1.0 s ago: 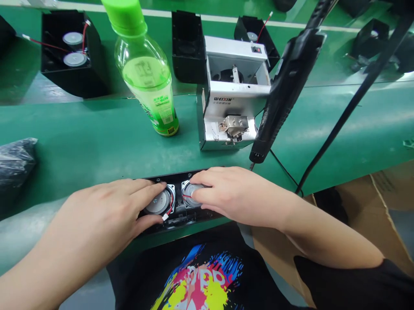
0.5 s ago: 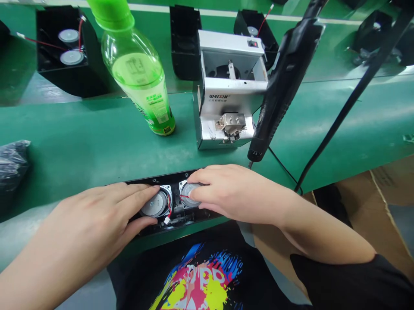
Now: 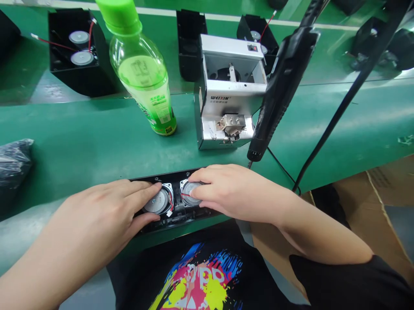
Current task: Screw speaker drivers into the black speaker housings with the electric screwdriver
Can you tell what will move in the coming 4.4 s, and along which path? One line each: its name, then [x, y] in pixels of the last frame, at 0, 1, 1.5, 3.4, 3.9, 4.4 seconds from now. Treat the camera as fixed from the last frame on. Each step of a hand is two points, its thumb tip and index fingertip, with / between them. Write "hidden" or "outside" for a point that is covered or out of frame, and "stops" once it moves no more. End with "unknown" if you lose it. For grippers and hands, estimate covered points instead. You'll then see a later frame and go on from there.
black electric screwdriver: [279, 91] [280, 101] hidden hidden hidden hidden
right hand: [199, 200]/[194, 199] [276, 98]/[273, 84] unknown

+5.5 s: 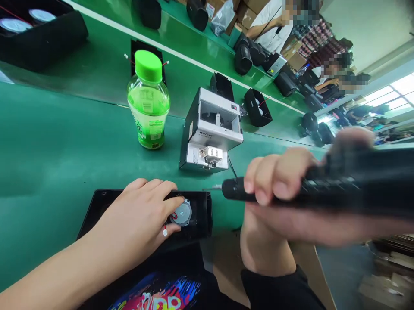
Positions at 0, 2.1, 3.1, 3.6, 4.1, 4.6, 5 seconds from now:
black electric screwdriver: [317, 185] [262, 243] [300, 256] [298, 256] [294, 264] [257, 247] [261, 251]
left hand: [168, 220]/[179, 206] [173, 223]/[176, 211] [178, 229]/[188, 221] [180, 225]/[181, 236] [181, 225]/[193, 220] [177, 218]/[185, 208] [176, 219]/[185, 209]

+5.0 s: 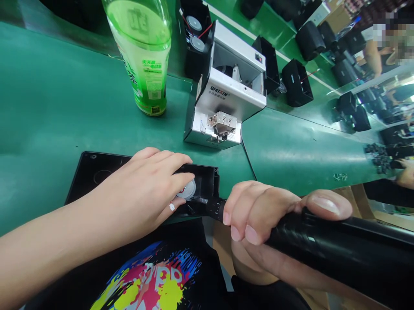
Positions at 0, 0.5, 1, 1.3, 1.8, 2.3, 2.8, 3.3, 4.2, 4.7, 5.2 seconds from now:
black electric screwdriver: [307, 239] hidden hidden hidden hidden hidden hidden [269, 140] hidden hidden hidden
left hand: [178, 193]/[189, 184] [179, 193]/[189, 184] [157, 203]/[174, 173] [140, 200]/[172, 166] [151, 204]/[175, 160] [157, 205]/[176, 159] [162, 208]/[178, 163] [164, 211]/[179, 162] [157, 203]/[175, 160] [154, 202]/[176, 161] [160, 208]/[176, 162]

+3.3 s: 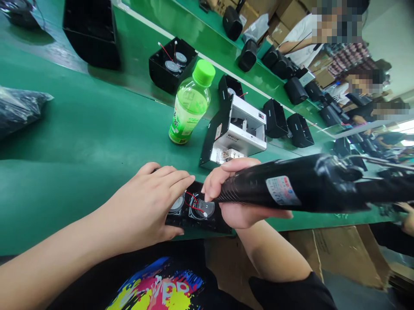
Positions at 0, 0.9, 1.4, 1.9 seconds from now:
black electric screwdriver: [268, 185] [360, 144] [354, 135] [357, 261]
left hand: [177, 227]/[196, 184] [170, 218]/[194, 182] [168, 217]/[196, 183] [173, 223]/[193, 183]
right hand: [281, 219]/[220, 169] outside/[317, 118] outside/[306, 115] unknown

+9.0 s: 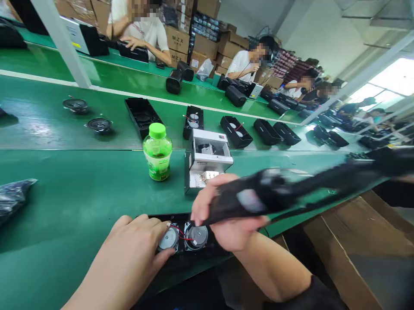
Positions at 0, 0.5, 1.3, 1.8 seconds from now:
black electric screwdriver: [239, 198] [266, 154] [215, 244] [203, 242]
left hand: [164, 246]/[166, 241] [152, 248]/[159, 228] [156, 245]/[168, 233] [156, 247]/[168, 233]
right hand: [276, 229]/[215, 183] [308, 164]/[236, 146] [213, 254]/[200, 192] [224, 243]/[189, 227]

